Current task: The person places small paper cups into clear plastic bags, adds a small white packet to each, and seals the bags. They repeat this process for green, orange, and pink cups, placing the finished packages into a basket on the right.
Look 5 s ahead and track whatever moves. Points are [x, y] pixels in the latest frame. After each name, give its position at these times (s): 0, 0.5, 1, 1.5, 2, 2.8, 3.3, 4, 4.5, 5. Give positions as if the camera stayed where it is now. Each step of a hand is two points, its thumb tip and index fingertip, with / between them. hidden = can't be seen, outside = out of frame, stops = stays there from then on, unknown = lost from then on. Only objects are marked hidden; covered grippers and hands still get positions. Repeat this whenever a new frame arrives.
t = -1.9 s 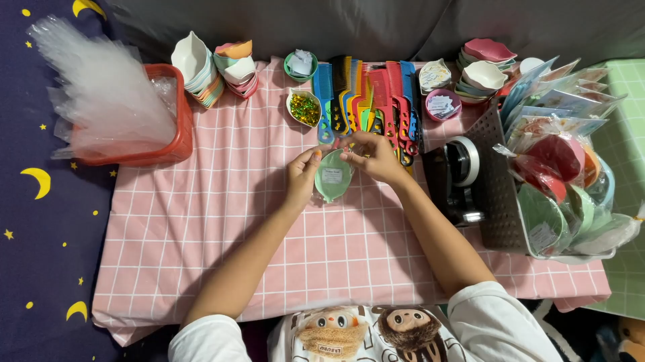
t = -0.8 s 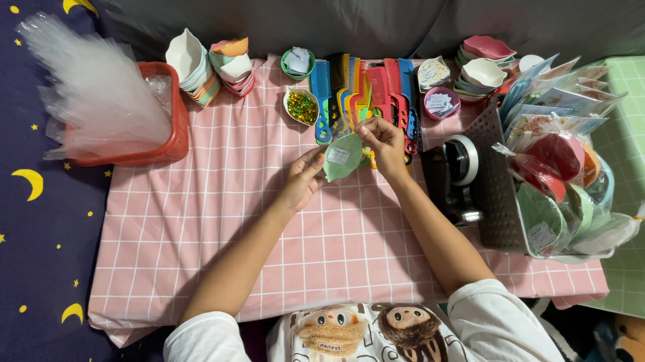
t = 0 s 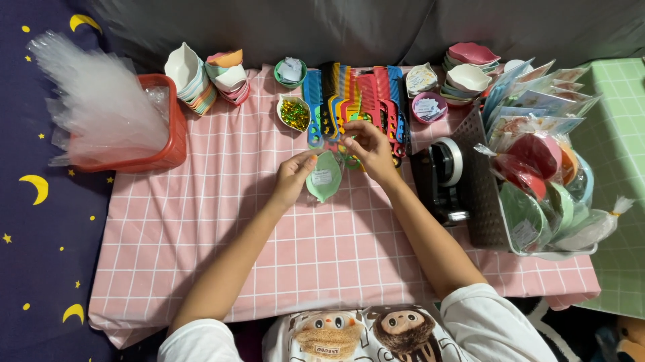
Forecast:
green leaf-shaped cup in clear bag: [324, 176] [350, 160] [349, 161] [349, 165] [348, 167] [349, 170] [348, 172] [349, 167] [335, 187] [330, 209]
left hand: [316, 156]/[323, 150] [343, 136]/[348, 132] [347, 133]/[345, 131] [354, 136]/[350, 130] [352, 135]/[352, 133] [344, 134]/[348, 134] [349, 138]/[350, 130] [348, 139]/[354, 137] [335, 168]/[335, 165] [330, 191]/[339, 191]
right hand: [342, 138]/[343, 126] [362, 124]/[348, 131] [361, 129]/[349, 131] [358, 133]/[347, 139] [355, 141]/[344, 145] [355, 138]/[348, 146] [346, 146]/[346, 153] [356, 132]/[340, 139] [330, 157]/[320, 162] [329, 119]/[329, 114]

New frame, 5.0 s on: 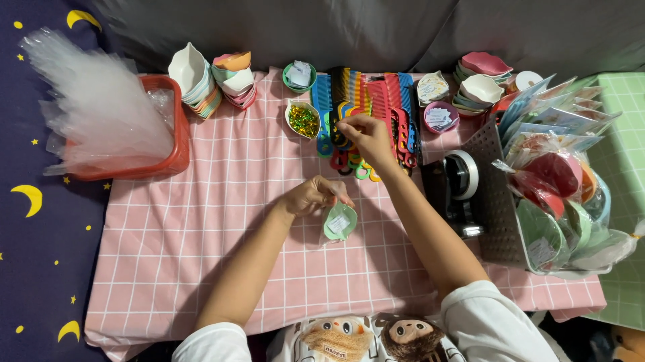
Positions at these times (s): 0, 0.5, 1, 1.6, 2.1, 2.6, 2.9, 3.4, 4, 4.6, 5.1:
green leaf-shaped cup in clear bag: [340, 221] [336, 227] [334, 220] [333, 222] [333, 223] [332, 224] [332, 224] [331, 224] [342, 201] [343, 189] [343, 195]
gold twist tie: hidden hidden hidden hidden hidden hidden hidden [309, 112] [330, 134] [340, 149] [307, 122]
left hand: [340, 203]/[349, 203] [338, 208]/[347, 210] [339, 202]/[346, 203] [340, 203]/[346, 201] [340, 203]/[343, 203] [342, 207]/[343, 206] [342, 203]/[345, 203] [342, 202]/[343, 202] [339, 181]/[339, 179] [333, 167]/[333, 162] [336, 173]/[341, 167]
right hand: [337, 127]/[338, 122] [301, 125]/[302, 121] [309, 106]/[309, 105] [299, 109]/[299, 101] [305, 108]/[298, 102] [301, 117]/[301, 114] [298, 114]/[298, 110] [310, 111]/[307, 109] [326, 129]/[327, 123] [342, 146]/[344, 141] [306, 115]/[309, 115]

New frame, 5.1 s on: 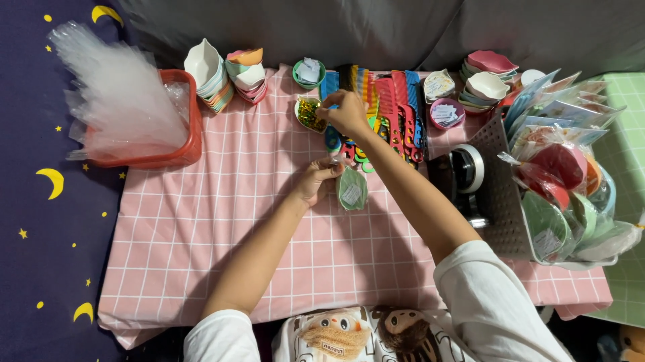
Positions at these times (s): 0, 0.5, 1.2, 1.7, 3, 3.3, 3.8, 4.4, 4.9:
green leaf-shaped cup in clear bag: [352, 188] [351, 181] [351, 180] [349, 177] [339, 171] [337, 168] [346, 182] [347, 183] [349, 187]
gold twist tie: [319, 117] [339, 129] [341, 153] [337, 155] [347, 157] stops
left hand: [345, 166]/[350, 161] [341, 160]/[343, 154] [341, 159]/[336, 158] [338, 156]/[333, 159] [341, 162]/[345, 152] [349, 164]/[346, 151] [347, 165]/[348, 158] [343, 163]/[347, 159] [348, 166]/[351, 165]
right hand: [317, 110]/[320, 110] [337, 123]/[337, 119] [344, 157]/[344, 154] [349, 163]/[340, 156] [345, 159]/[347, 156] [349, 158]/[353, 155] stops

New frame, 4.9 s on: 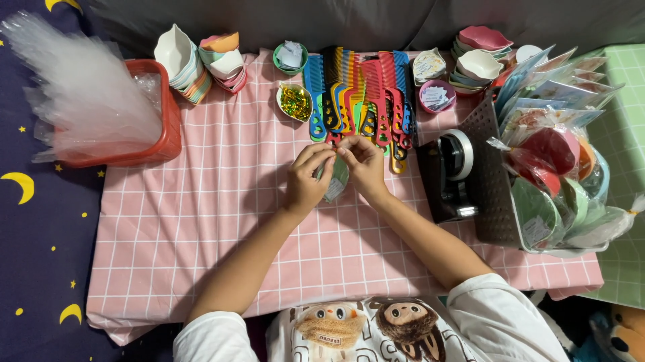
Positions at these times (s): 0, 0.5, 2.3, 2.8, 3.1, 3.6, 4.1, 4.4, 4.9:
green leaf-shaped cup in clear bag: [335, 178] [335, 181] [391, 154] [472, 187] [518, 206] [589, 234] [594, 231] stops
gold twist tie: [336, 149] [333, 152] hidden hidden hidden hidden [630, 215] stops
left hand: [332, 157]/[335, 156] [331, 151]/[330, 150] [349, 173]/[349, 145] [363, 194]/[362, 161] [363, 194]/[362, 161] [362, 195]/[361, 161] [362, 194]/[359, 160] [360, 188]/[353, 149] [260, 121]/[253, 91]
right hand: [335, 148]/[337, 143] [332, 152]/[334, 150] [394, 141]/[400, 129] unknown

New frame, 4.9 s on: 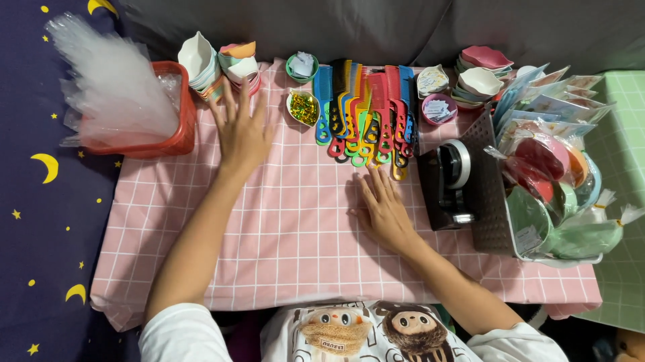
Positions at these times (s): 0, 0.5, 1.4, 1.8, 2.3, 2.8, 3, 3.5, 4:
orange leaf-shaped cup: [240, 49] [247, 49] [346, 197] [348, 195] [355, 189] [367, 186] stops
clear plastic bag: hidden hidden hidden hidden [84, 105] [302, 139] [346, 183] [358, 197] [362, 213]
left hand: [272, 124]/[267, 95] [236, 53]/[236, 52] [351, 226]/[344, 205] [125, 137]/[92, 107] [48, 109]/[43, 113] [277, 124]/[278, 117] [327, 157]/[331, 148] [342, 157]/[338, 146] [352, 174]/[348, 171]
right hand: [351, 211]/[358, 177] [352, 211]/[358, 184] [354, 220]/[350, 190] [353, 215]/[356, 190] [353, 213]/[367, 186] [377, 194]/[383, 171] [381, 202]/[377, 174] [367, 195]/[370, 183] [365, 178]/[369, 171]

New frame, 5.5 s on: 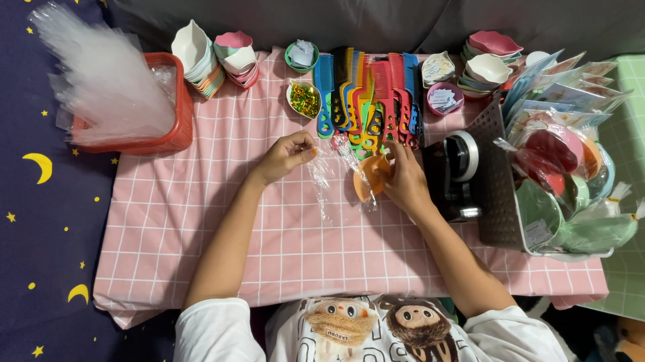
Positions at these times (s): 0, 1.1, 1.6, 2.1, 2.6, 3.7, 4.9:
orange leaf-shaped cup: [372, 177] [408, 140] [375, 154] [371, 156] [360, 159] [354, 164] [354, 163]
clear plastic bag: [340, 181] [348, 212] [346, 205] [336, 207] [330, 200] [332, 197] [335, 195]
left hand: [318, 150]/[316, 154] [350, 177]/[347, 179] [353, 175]/[350, 174] [353, 172]/[350, 170] [346, 160]/[339, 153] [349, 157]/[346, 139] [348, 157]/[349, 141]
right hand: [379, 171]/[385, 146] [392, 144]/[414, 128] [373, 154]/[378, 146] [375, 152]/[377, 140] [364, 169]/[372, 128] [362, 165]/[361, 135] [362, 160]/[358, 137]

